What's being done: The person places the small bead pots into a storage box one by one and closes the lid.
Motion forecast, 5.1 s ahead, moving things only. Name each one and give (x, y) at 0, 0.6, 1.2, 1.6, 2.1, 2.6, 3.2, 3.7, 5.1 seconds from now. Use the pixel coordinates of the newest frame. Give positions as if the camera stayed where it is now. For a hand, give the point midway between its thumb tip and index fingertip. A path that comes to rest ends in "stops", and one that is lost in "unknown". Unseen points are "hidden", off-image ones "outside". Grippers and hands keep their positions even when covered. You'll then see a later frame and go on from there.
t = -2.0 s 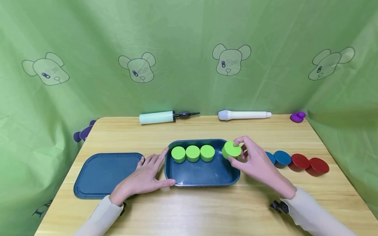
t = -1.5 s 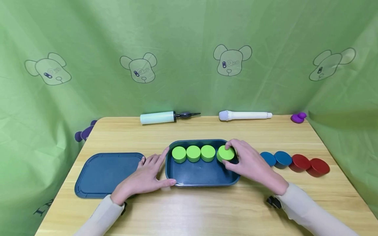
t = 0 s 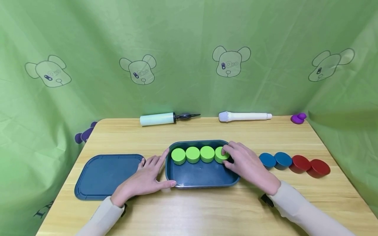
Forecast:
red bead pot: (319, 168) (319, 168) (319, 168) (319, 168) (319, 168) (319, 168) (320, 168) (325, 162) (237, 157)
right hand: (232, 158) (233, 158) (245, 149) (270, 145) (303, 147) (325, 161) (322, 167) (326, 162) (244, 156)

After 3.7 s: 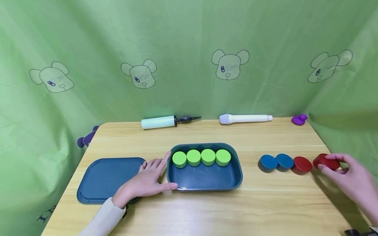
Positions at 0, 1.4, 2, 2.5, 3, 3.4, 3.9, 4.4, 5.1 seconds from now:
red bead pot: (326, 163) (237, 158) (208, 165) (194, 169) (186, 173) (181, 173) stops
right hand: (327, 162) (245, 157) (216, 166) (202, 171) (193, 174) (192, 176) (197, 173) (226, 160) (278, 156)

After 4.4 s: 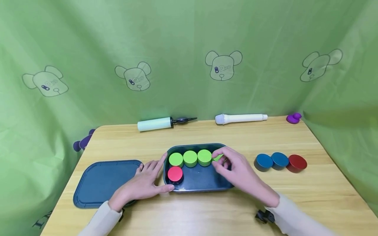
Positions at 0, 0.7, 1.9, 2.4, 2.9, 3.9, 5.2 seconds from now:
red bead pot: (297, 163) (297, 163) (297, 163) (302, 160) (292, 155) (219, 164) (192, 174)
right hand: (221, 160) (273, 155) (301, 164) (307, 159) (298, 155) (226, 165) (202, 175)

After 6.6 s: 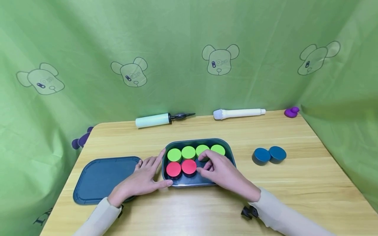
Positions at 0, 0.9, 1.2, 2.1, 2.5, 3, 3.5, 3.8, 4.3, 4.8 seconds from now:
blue bead pot: (278, 155) (278, 155) (278, 155) (278, 155) (278, 155) (278, 153) (279, 151) (278, 148) (269, 147) (250, 149)
right hand: (207, 165) (237, 152) (250, 149) (285, 152) (286, 155) (282, 154) (284, 150) (285, 147) (275, 146) (256, 148)

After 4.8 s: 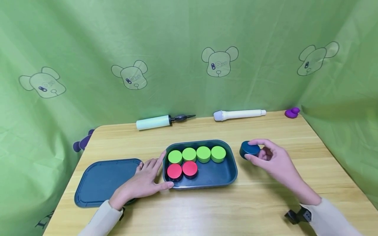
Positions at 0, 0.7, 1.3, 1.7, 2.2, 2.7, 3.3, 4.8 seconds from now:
blue bead pot: (250, 150) (225, 157) (212, 165) (207, 168) stops
right hand: (256, 149) (232, 157) (219, 166) (215, 168) (215, 169) (217, 166) (228, 158) (267, 158)

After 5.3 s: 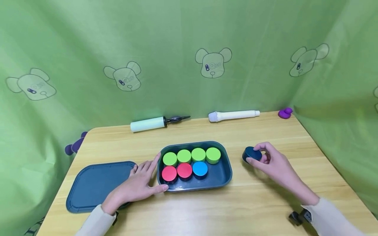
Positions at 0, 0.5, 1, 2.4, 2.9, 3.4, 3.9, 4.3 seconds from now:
blue bead pot: (252, 155) (238, 156) (222, 162) (215, 168) stops
right hand: (259, 153) (246, 156) (229, 163) (227, 175) (226, 173) (226, 172) (226, 164) (227, 163)

